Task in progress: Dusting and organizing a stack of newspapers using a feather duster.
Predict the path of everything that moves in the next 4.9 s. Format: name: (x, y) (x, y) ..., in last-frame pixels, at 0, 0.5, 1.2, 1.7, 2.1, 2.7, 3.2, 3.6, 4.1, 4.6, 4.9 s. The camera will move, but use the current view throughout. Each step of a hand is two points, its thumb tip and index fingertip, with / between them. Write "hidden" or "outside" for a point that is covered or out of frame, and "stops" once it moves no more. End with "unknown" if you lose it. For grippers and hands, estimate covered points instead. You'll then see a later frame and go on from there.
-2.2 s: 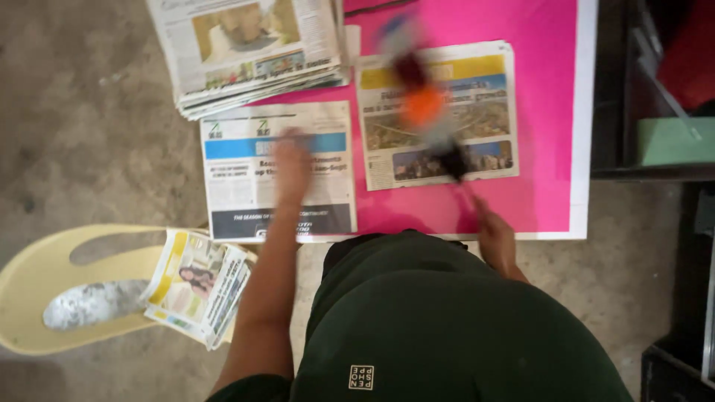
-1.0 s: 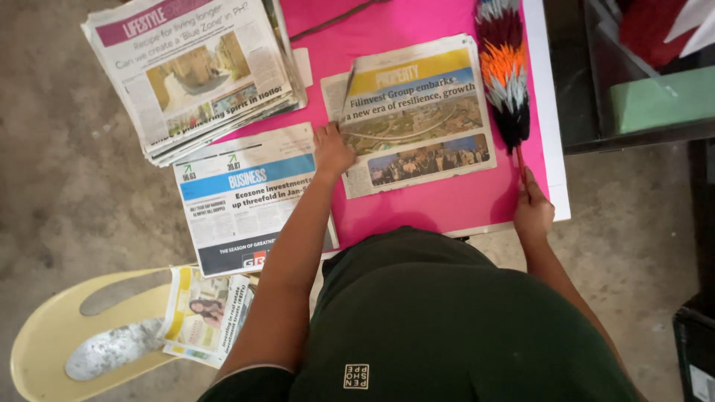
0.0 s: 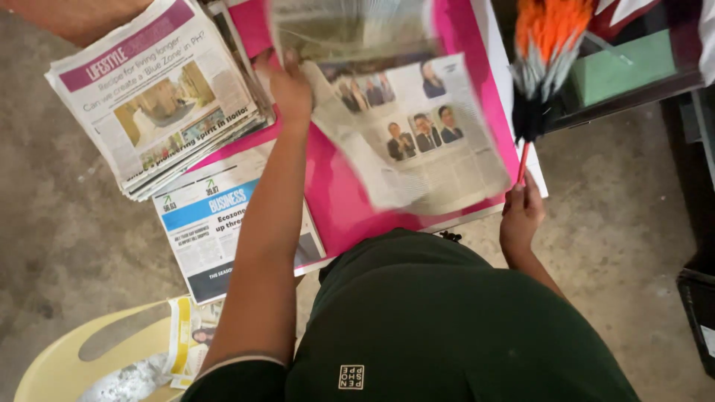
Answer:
multicolored feather duster: (543, 69) (422, 116) (506, 90) (521, 54) (505, 53) (533, 40) (556, 58) (550, 73) (574, 74) (419, 100) (476, 33)
Property newspaper section with Filinvest headline: (385, 95) (386, 95) (409, 91) (413, 87) (409, 90) (405, 93) (362, 100) (355, 106) (350, 106) (363, 105) (363, 105)
left hand: (293, 57)/(272, 51) (348, 134)/(341, 108) (364, 162)/(358, 114) (378, 186)/(379, 159) (385, 179)/(386, 159) (452, 150)/(444, 134) (212, 149)/(207, 137) (254, 175)/(239, 168) (372, 191)/(368, 176) (390, 200)/(393, 166) (378, 207)/(379, 177)
right hand: (518, 184)/(524, 167) (476, 205)/(471, 185) (510, 185)/(518, 183) (503, 163)/(513, 169) (504, 161)/(519, 172) (462, 177)/(490, 183) (508, 168)/(525, 179) (509, 171)/(522, 179) (528, 178)/(537, 191) (484, 176)/(472, 145) (485, 142)/(487, 134)

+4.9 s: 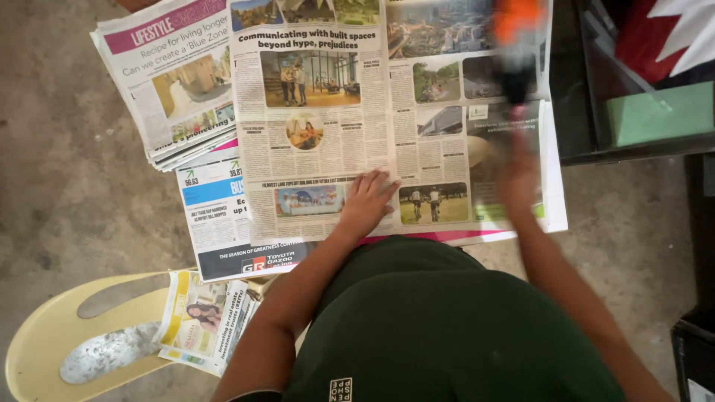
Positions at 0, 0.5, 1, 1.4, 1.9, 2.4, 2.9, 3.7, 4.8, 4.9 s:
multicolored feather duster: (517, 47) (560, 20) (504, 96) (429, 170) (603, 111) (568, 74) (431, 76) (591, 74) (361, 135) (361, 117)
Property newspaper section with Filinvest headline: (391, 109) (391, 109) (391, 109) (391, 109) (402, 102) (400, 109) (387, 123) (320, 119) (333, 118) (332, 123)
left hand: (390, 212)/(396, 182) (384, 221)/(396, 191) (386, 208)/(396, 186) (385, 206)/(399, 186) (395, 214)/(407, 192) (407, 188)/(395, 200) (468, 178)/(459, 152) (288, 153)/(297, 144) (255, 172)/(258, 166) (252, 184)/(255, 177)
right hand: (509, 161)/(512, 152) (539, 129)/(539, 129) (538, 199)/(533, 190) (489, 256)/(488, 244) (558, 206)/(570, 214) (548, 187)/(558, 194) (450, 200)/(465, 199) (537, 190)/(554, 200) (458, 180)/(464, 174) (451, 163)/(456, 160)

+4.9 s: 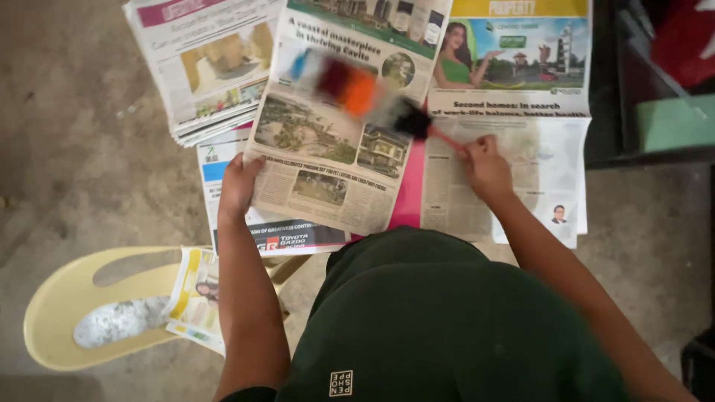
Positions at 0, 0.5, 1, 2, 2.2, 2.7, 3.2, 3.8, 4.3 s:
multicolored feather duster: (374, 100) (442, 25) (444, 35) (401, 60) (393, 62) (419, 62) (366, 84) (464, 48) (554, 44)
Property newspaper section with Filinvest headline: (344, 106) (233, 133) (175, 174) (298, 125) (298, 120) (273, 83) (283, 156) (294, 172) (291, 167)
left hand: (260, 160)/(264, 154) (131, 203)/(103, 199) (131, 174)/(79, 157) (270, 181)/(236, 203) (277, 174)/(228, 162) (207, 176)/(216, 180) (253, 224)/(245, 225) (304, 197)/(275, 172) (257, 202)/(223, 199)
right hand: (463, 154)/(468, 151) (475, 117)/(475, 121) (478, 123)/(476, 130) (461, 143)/(458, 150) (454, 143)/(451, 152) (450, 137)/(445, 148) (429, 166)/(429, 176) (475, 159)/(470, 167) (518, 154)/(519, 163)

